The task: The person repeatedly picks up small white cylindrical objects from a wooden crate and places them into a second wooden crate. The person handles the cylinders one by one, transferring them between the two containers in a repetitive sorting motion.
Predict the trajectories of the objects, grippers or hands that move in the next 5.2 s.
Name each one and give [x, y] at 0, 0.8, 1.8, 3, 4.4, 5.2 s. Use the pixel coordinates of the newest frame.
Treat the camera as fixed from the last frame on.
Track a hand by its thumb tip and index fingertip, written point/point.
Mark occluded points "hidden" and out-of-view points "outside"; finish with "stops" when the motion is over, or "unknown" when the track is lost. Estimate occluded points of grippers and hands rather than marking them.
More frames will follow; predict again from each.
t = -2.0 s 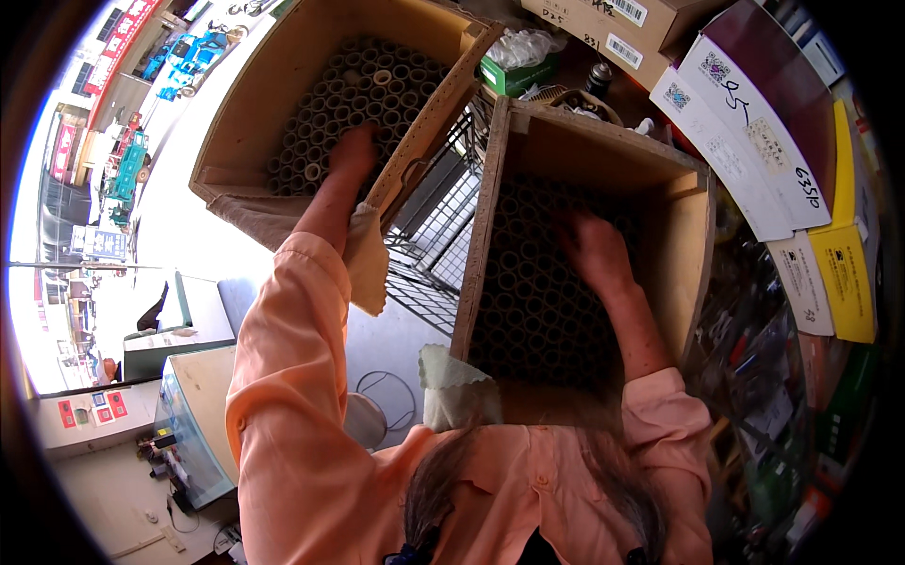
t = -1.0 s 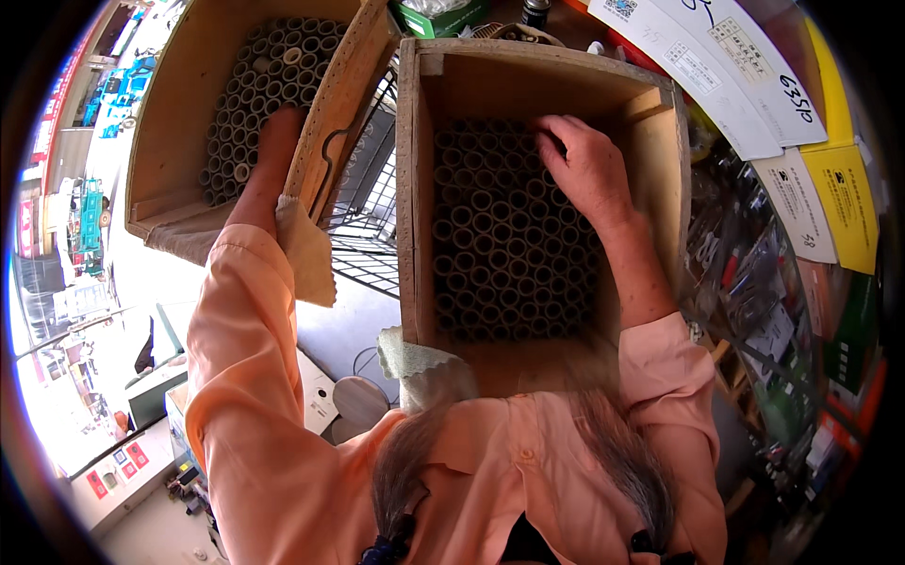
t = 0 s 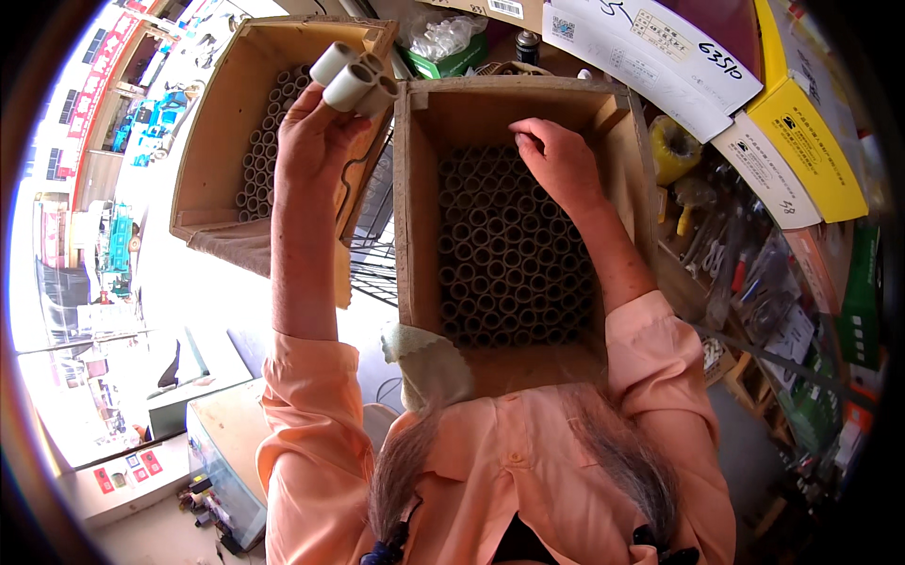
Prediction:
small white cylinder: [349, 86] [498, 113] [485, 101] [506, 111] [499, 109] [524, 132]
small white cylinder: [332, 62] [483, 86] [472, 77] [491, 83] [483, 83] [516, 106]
small white cylinder: [376, 96] [515, 130] [501, 131] hidden hidden hidden
left hand: [332, 94]/[337, 73] [490, 114]/[490, 95] [462, 108]/[461, 91] [487, 111]/[485, 91] [482, 114]/[478, 90] [507, 127]/[507, 111]
right hand: [524, 137]/[520, 127] [519, 132]/[516, 122] [512, 134]/[516, 121] [528, 108]/[504, 113] [511, 187]/[519, 181] [545, 100]/[520, 105]

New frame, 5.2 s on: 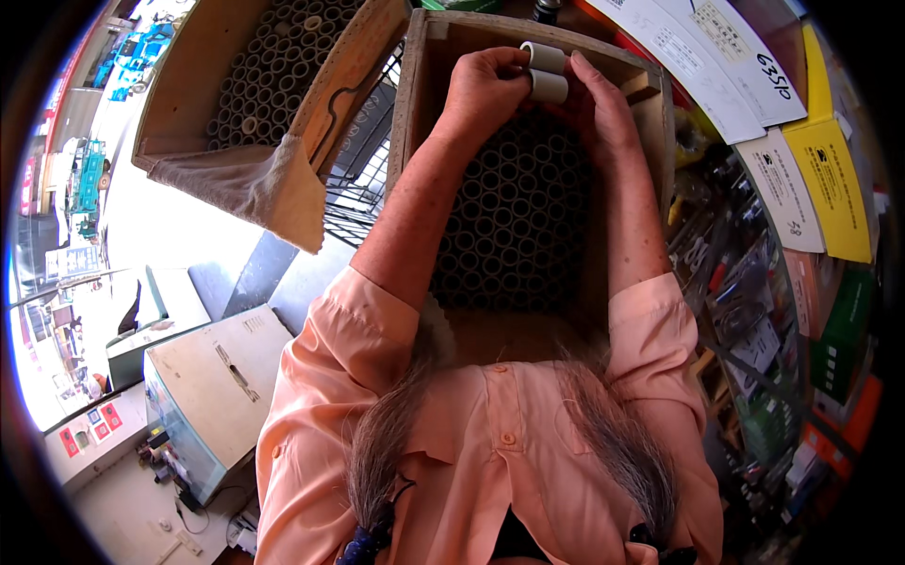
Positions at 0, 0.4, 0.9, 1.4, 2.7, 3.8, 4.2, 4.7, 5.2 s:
left hand: [531, 77]/[533, 61] [522, 74]/[533, 53] [518, 68]/[532, 54] [521, 69]/[535, 55] [526, 65]/[525, 48] [525, 63]/[524, 47] [526, 61]/[526, 47] [368, 6]/outside [283, 93]/[284, 80]
right hand: [580, 58]/[548, 59] [569, 68]/[558, 64] [532, 130]/[539, 123] [543, 97]/[536, 100] [541, 126]/[547, 121] [574, 83]/[566, 74] [662, 75]/[647, 65] [669, 83]/[657, 69] [666, 86]/[655, 72]

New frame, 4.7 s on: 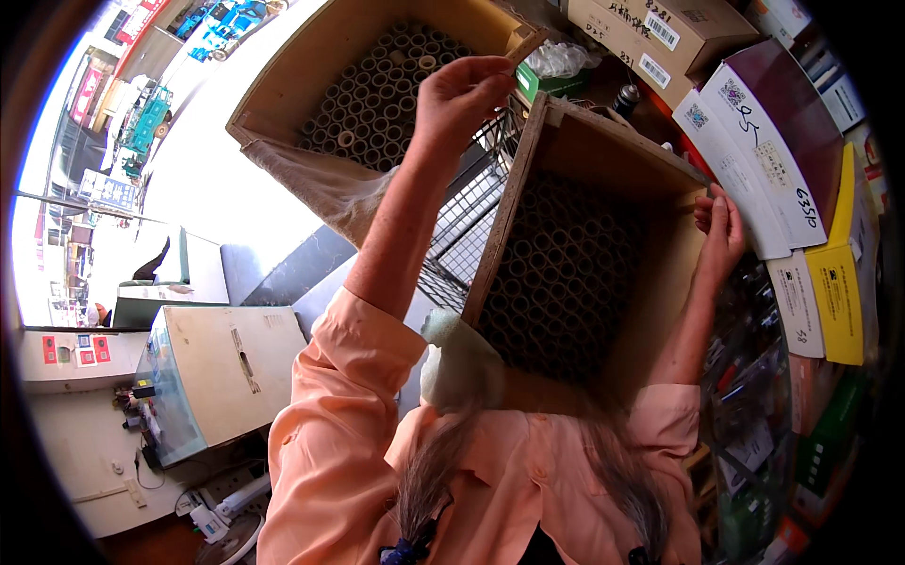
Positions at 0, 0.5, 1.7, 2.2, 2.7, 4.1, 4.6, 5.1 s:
small white cylinder: hidden hidden hidden [405, 63] [621, 137] [617, 159] stops
small white cylinder: hidden hidden hidden [395, 43] [614, 107] [613, 129] stops
small white cylinder: hidden hidden hidden [416, 78] [632, 162] [630, 197] hidden hidden
left hand: [503, 79]/[505, 65] [380, 120]/[382, 107] [395, 117]/[401, 107] [397, 61]/[398, 51] [610, 133]/[612, 115] [605, 153]/[605, 134] stops

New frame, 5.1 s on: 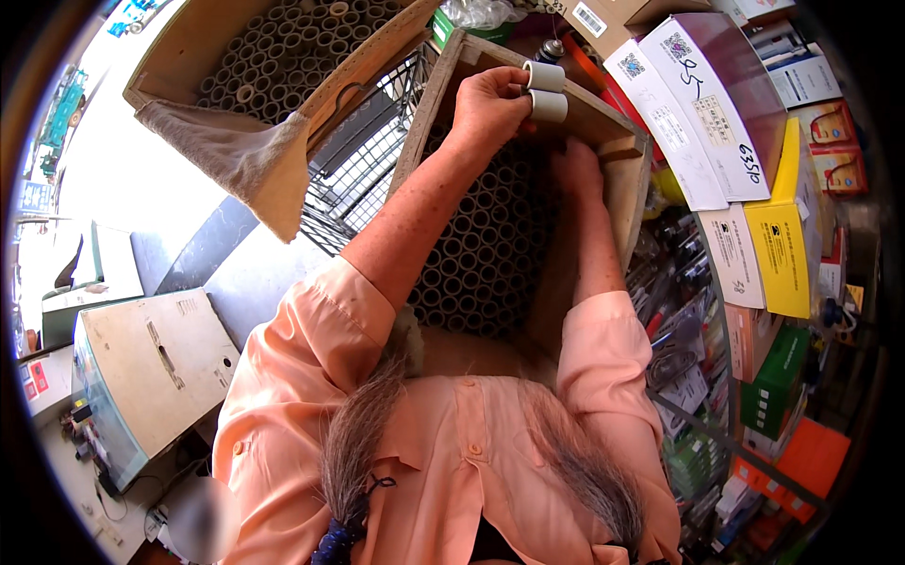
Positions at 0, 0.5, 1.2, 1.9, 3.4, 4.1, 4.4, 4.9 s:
small white cylinder: [547, 106] [558, 118] [554, 114] [549, 107] [551, 132] [545, 111] stops
small white cylinder: [544, 78] [557, 91] [548, 89] [540, 80] [555, 105] hidden hidden hidden
left hand: [532, 102]/[532, 79] [544, 111]/[550, 98] [548, 109]/[550, 97] [536, 99]/[535, 86] [535, 124]/[541, 108] [531, 101]/[535, 88] [534, 100]/[537, 91] [536, 101]/[539, 96]
right hand: [550, 144]/[558, 142] [576, 116]/[559, 109] [573, 121]/[564, 108] [567, 152]/[572, 149] [576, 110]/[564, 100] [531, 152]/[542, 147] [534, 152]/[546, 153] [575, 105]/[551, 107]

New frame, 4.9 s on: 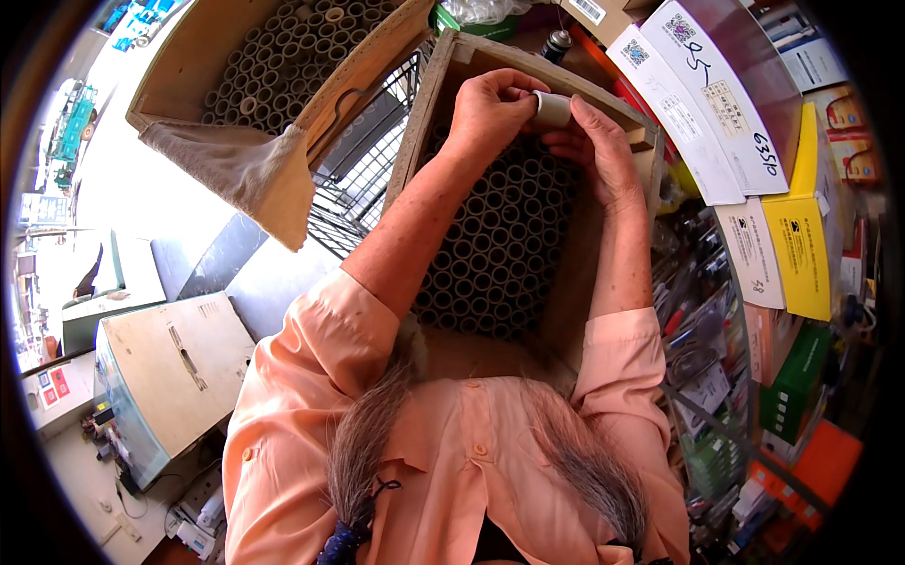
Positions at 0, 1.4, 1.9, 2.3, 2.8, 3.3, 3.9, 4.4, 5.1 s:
small white cylinder: hidden hidden hidden hidden hidden hidden hidden [325, 6] [515, 41]
small white cylinder: hidden hidden hidden hidden hidden hidden hidden [328, 21] [518, 69]
left hand: [539, 97]/[542, 91] [524, 85]/[520, 72] [527, 87]/[521, 74] [512, 72]/[512, 54] [327, 11]/[330, 1] [332, 53]/[339, 37] [336, 54]/[345, 45] [319, 18]/[323, 11] [511, 62]/[520, 52]
right hand: [579, 99]/[556, 102] [526, 153]/[533, 137] [525, 149]/[526, 134] [537, 142]/[538, 134] [553, 134]/[556, 125] [552, 138]/[557, 131] unknown

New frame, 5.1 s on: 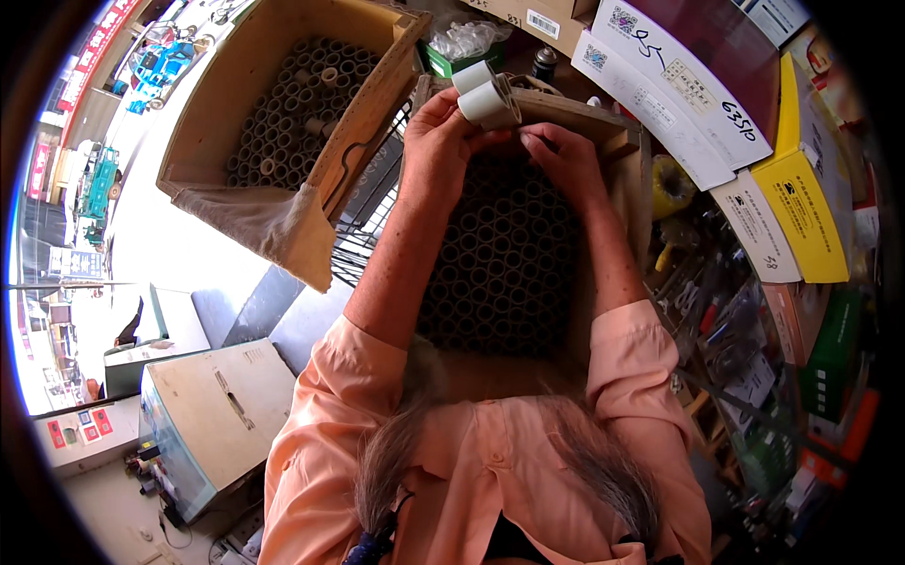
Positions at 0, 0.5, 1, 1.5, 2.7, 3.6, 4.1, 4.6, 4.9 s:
small white cylinder: [474, 78] [491, 84] [481, 81] [476, 79] [499, 86] [491, 79] [494, 84] [504, 92] [508, 95]
small white cylinder: [482, 103] [501, 111] [496, 105] [492, 102] [514, 114] [517, 140] hidden hidden hidden
left hand: [474, 98]/[482, 87] [488, 107]/[492, 94] [477, 100]/[477, 88] [477, 97]/[477, 88] [488, 112]/[484, 93] [492, 97]/[483, 87] [492, 98]/[484, 91] [503, 99]/[504, 98] [503, 102]/[508, 100]
right hand: [528, 139]/[526, 129] [527, 126]/[520, 115] [524, 133]/[525, 117] [517, 172]/[526, 147] [534, 111]/[513, 119] [510, 151]/[519, 129] [507, 186]/[504, 169] [529, 112]/[513, 113] [534, 115]/[522, 107]

